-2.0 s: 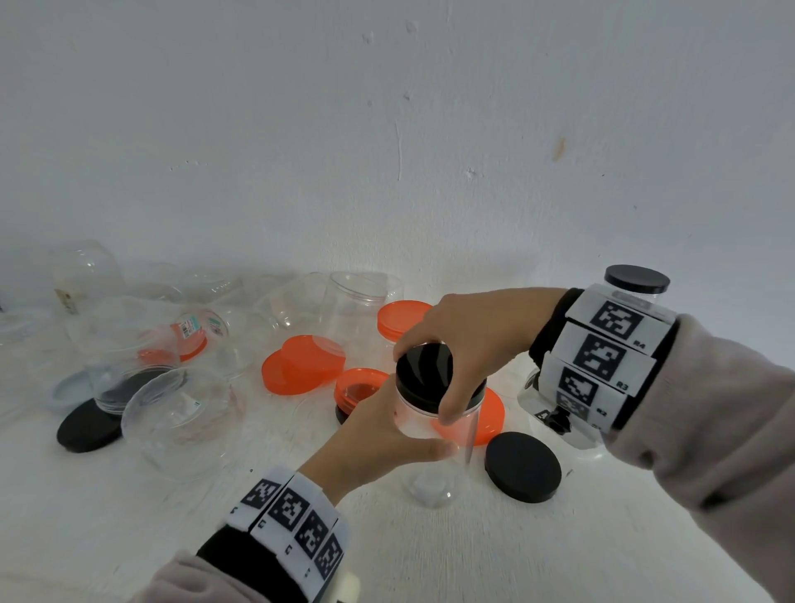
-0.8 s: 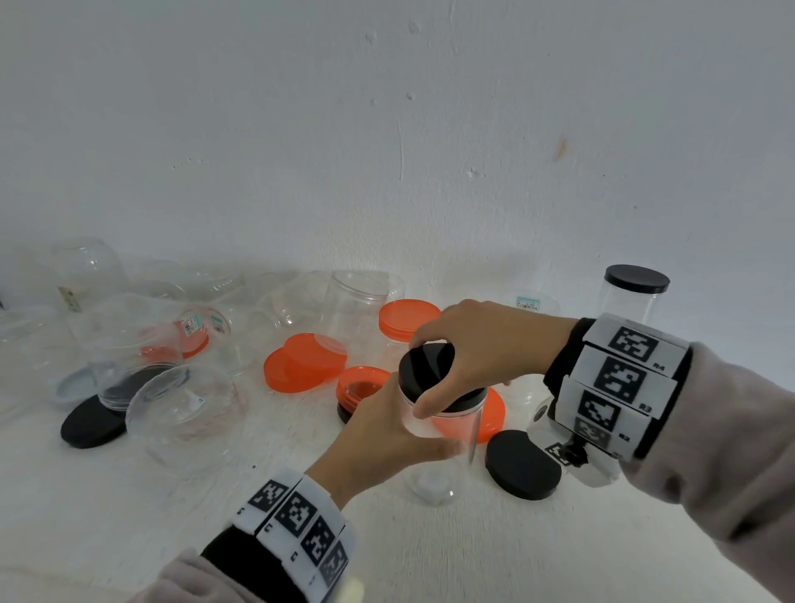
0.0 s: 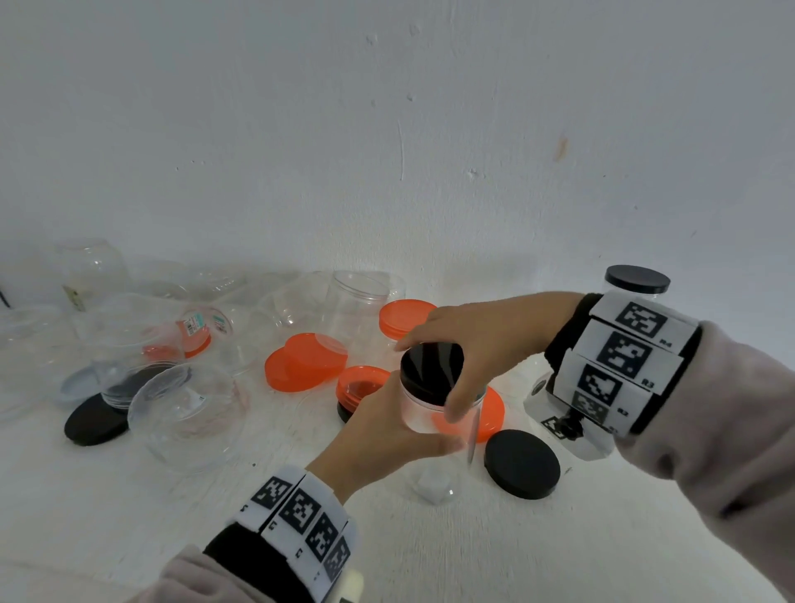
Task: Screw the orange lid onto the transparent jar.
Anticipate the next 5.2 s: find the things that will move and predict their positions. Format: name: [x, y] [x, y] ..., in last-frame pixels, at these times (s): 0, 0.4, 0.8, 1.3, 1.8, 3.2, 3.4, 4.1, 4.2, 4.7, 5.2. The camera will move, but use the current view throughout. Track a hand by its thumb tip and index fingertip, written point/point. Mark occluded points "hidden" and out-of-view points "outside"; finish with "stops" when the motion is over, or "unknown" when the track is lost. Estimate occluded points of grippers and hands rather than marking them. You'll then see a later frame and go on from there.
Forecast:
right hand: [432, 412]/[398, 353] [410, 408]/[420, 355] [400, 403]/[424, 354] [401, 406]/[425, 359] [408, 405]/[425, 358] [404, 413]/[410, 370] [432, 420]/[392, 363] [422, 420]/[393, 369] [403, 411]/[411, 368] [410, 408]/[409, 358] [411, 411]/[404, 361]

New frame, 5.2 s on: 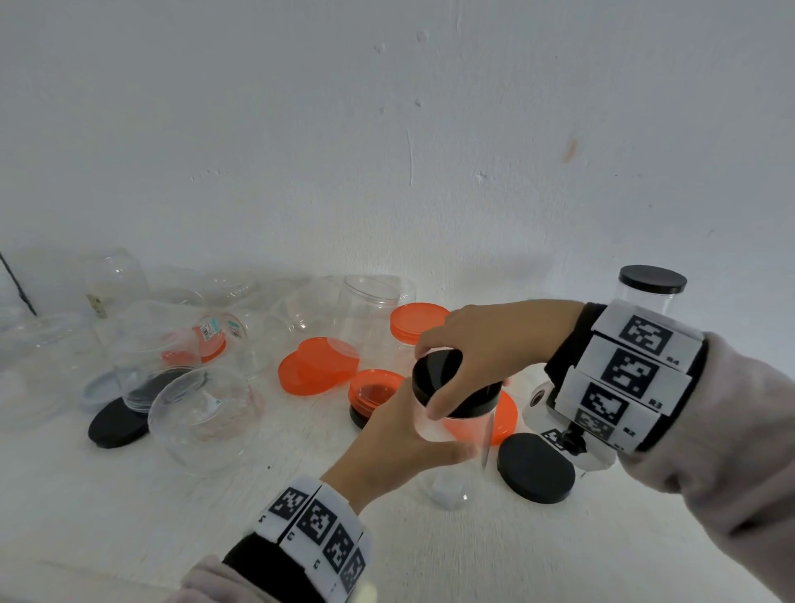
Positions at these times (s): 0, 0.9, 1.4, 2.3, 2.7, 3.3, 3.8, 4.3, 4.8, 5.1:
tall clear jar: [451, 453] [452, 451] [452, 454] [615, 227] [564, 285] [559, 310] [552, 308] [546, 306] stops
black lid: [456, 383] [454, 382] [449, 381] [698, 191] [593, 263] [566, 272] [561, 271] stops
wide clear jar: [206, 418] [206, 418] [206, 418] [220, 409] [218, 416] [218, 416] [220, 388] [260, 364] [247, 393] [266, 412]
orange lid: [489, 419] [489, 419] [489, 419] [489, 419] [489, 419] [489, 419] [489, 419] [468, 415] [451, 394] [372, 378]
left hand: [477, 448]/[452, 370] [477, 448]/[453, 373] [482, 450]/[455, 371] [257, 394]/[235, 358] [256, 411]/[224, 389] [256, 422]/[218, 366] [252, 390]/[236, 338] [256, 363]/[268, 340] [236, 398]/[270, 400] [268, 439]/[294, 391]
right hand: [423, 414]/[415, 365] [443, 419]/[401, 362] [421, 412]/[425, 363] [662, 201]/[692, 138] [577, 291]/[586, 245] [567, 293]/[567, 268] [495, 283]/[488, 262] [461, 434]/[449, 375] [441, 428]/[439, 358] [346, 400]/[371, 335]

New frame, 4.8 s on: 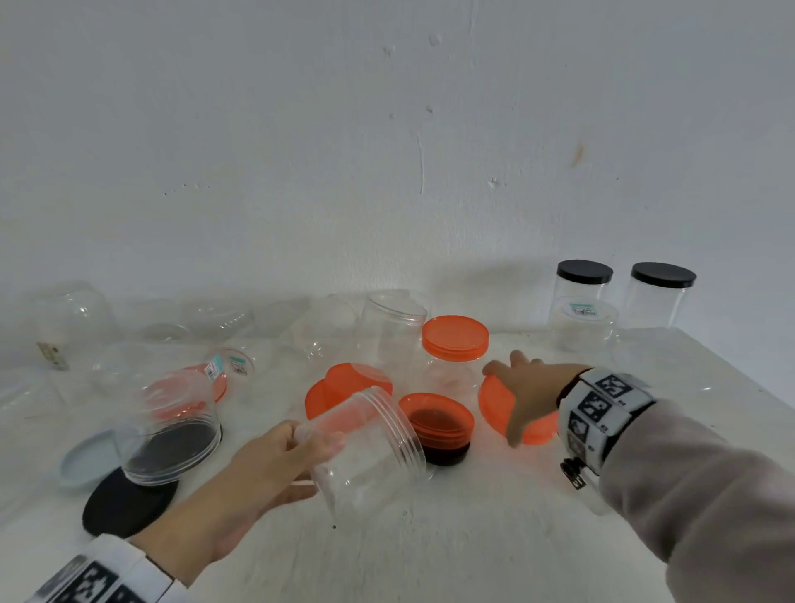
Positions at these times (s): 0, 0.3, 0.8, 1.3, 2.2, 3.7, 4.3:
wide clear jar: [364, 454] [373, 472] [372, 473] [363, 488] [356, 518] [356, 508] [356, 509]
orange lid: [514, 410] [464, 408] [426, 426] [397, 441] [368, 456] stops
left hand: [344, 460]/[334, 448] [367, 500]/[353, 433] [380, 528]/[364, 420] [364, 525]/[377, 423] [364, 527]/[359, 423] [364, 523]/[351, 416] [365, 519]/[353, 425]
right hand: [510, 448]/[483, 372] [441, 439]/[428, 358] [407, 469]/[382, 369] [385, 494]/[343, 392] [358, 515]/[317, 416] [360, 498]/[317, 422] [331, 495]/[338, 412]

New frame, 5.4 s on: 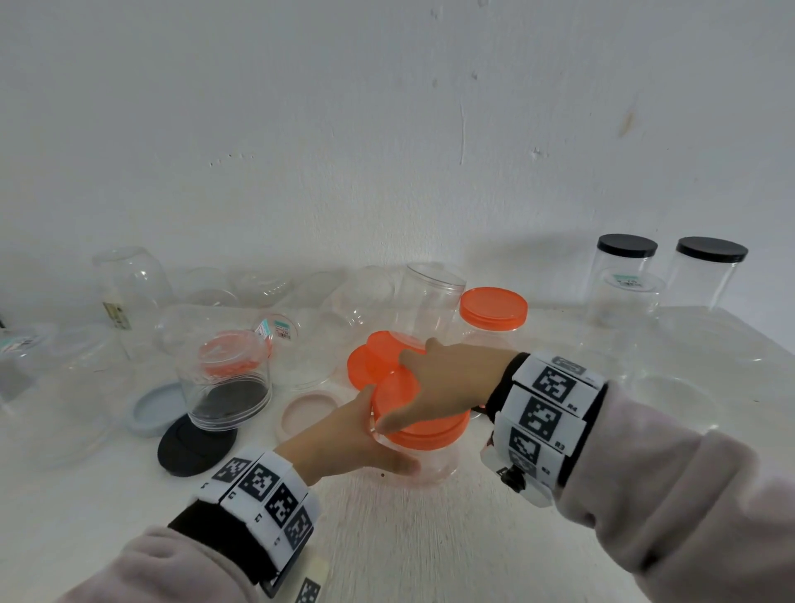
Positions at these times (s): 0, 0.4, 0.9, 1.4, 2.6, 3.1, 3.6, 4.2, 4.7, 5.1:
wide clear jar: [419, 450] [418, 450] [417, 450] [417, 452] [474, 294] [509, 283] hidden hidden hidden hidden
orange lid: [421, 409] [420, 408] [420, 410] [420, 414] [569, 200] [523, 232] [514, 264] stops
pale pink lid: [309, 415] [309, 415] [309, 415] [309, 415] [319, 404] [319, 404] [324, 407] [326, 403] [330, 395] [330, 396]
left hand: [417, 466]/[399, 383] [417, 466]/[397, 383] [420, 471]/[395, 380] [417, 474]/[403, 386] [344, 420]/[337, 385] [349, 423]/[339, 380] [355, 424]/[343, 377] [358, 419]/[345, 369] [359, 406]/[347, 346] [359, 413]/[349, 358]
right hand: [375, 435]/[394, 369] [400, 452]/[380, 369] [412, 460]/[373, 372] [398, 456]/[379, 372] [486, 278]/[491, 215] [491, 256]/[516, 223] [489, 283]/[511, 253] [463, 281]/[448, 247] [473, 287]/[415, 269] [468, 292]/[418, 270]

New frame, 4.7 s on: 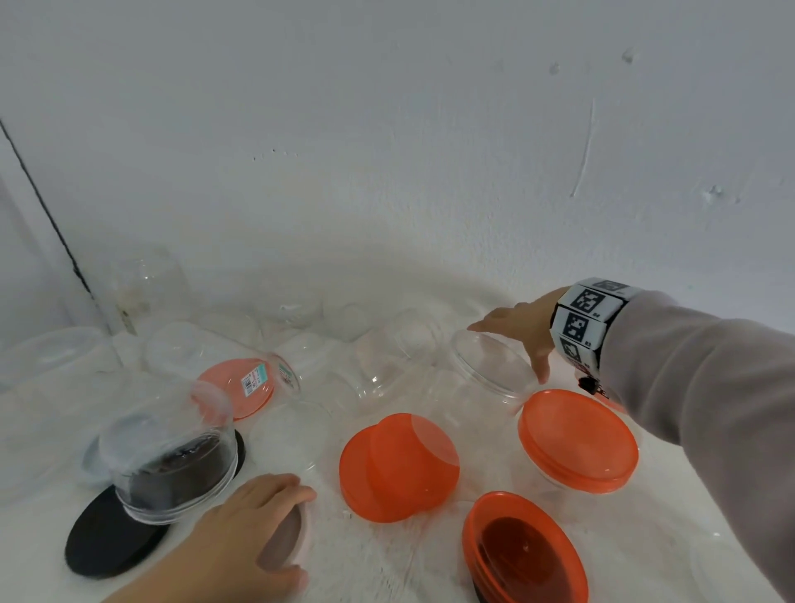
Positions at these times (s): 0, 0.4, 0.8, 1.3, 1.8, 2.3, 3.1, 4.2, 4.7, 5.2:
wide clear jar: hidden hidden [535, 357] [558, 310] [482, 373] [388, 573] outside outside outside outside
orange lid: [414, 461] [414, 461] [414, 461] [414, 461] [414, 461] [414, 461] [414, 461] [425, 461] [373, 473] [382, 539]
pale pink lid: [276, 536] [278, 535] [273, 540] [272, 542] [266, 552] [237, 515] [208, 582] hidden outside outside
left hand: [326, 546]/[334, 447] [324, 557]/[336, 461] [320, 565]/[331, 472] [316, 568]/[325, 479] [317, 567]/[324, 484] [303, 495]/[304, 449] [281, 574]/[290, 486] [435, 502]/[411, 414] [390, 513]/[383, 419] outside/[409, 461]
right hand: [551, 381]/[474, 328] [543, 385]/[479, 329] [553, 391]/[504, 331] [571, 354]/[540, 258] [470, 410]/[524, 298] [400, 531]/[449, 547] outside/[418, 538] outside/[456, 583] outside/[441, 556] outside/[427, 545]

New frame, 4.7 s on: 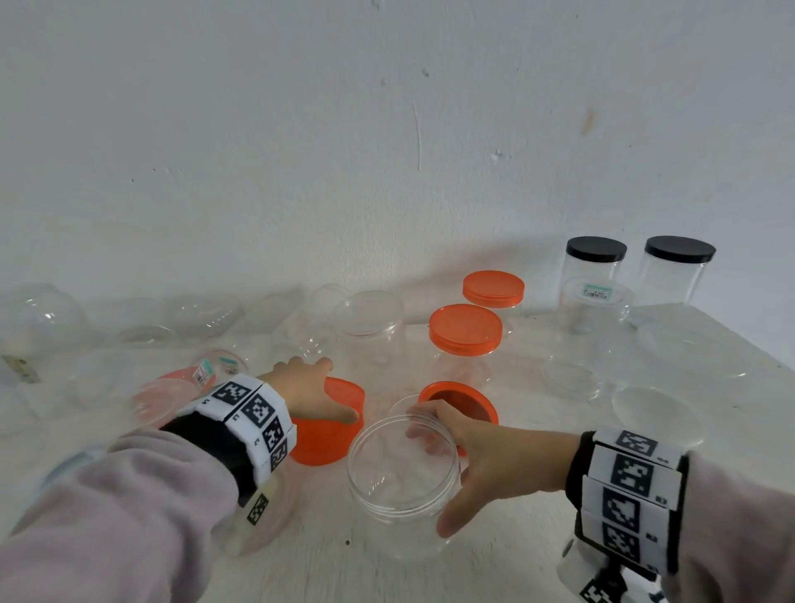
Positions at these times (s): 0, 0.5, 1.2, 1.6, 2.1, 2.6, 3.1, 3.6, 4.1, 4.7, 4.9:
wide clear jar: [404, 486] [388, 478] [389, 474] [380, 487] [373, 491] [375, 491] [378, 490] stops
orange lid: [335, 402] [364, 389] [385, 430] [377, 432] [370, 442] [373, 443] [374, 443] stops
left hand: [358, 416]/[330, 366] [384, 435]/[364, 353] [414, 486]/[359, 369] [388, 509]/[324, 380] [382, 511]/[350, 409] [382, 510]/[348, 408] [379, 506]/[347, 404] [389, 501]/[348, 400] [383, 509]/[349, 407] [386, 505]/[356, 416] [386, 505]/[354, 415]
right hand: [430, 524]/[402, 410] [410, 528]/[390, 412] [395, 509]/[403, 390] [404, 430]/[375, 373] [360, 500]/[331, 397] [354, 494]/[329, 399] [346, 499]/[318, 409] [361, 490]/[320, 409] [364, 498]/[328, 407] [334, 487]/[354, 401] [355, 494]/[350, 396]

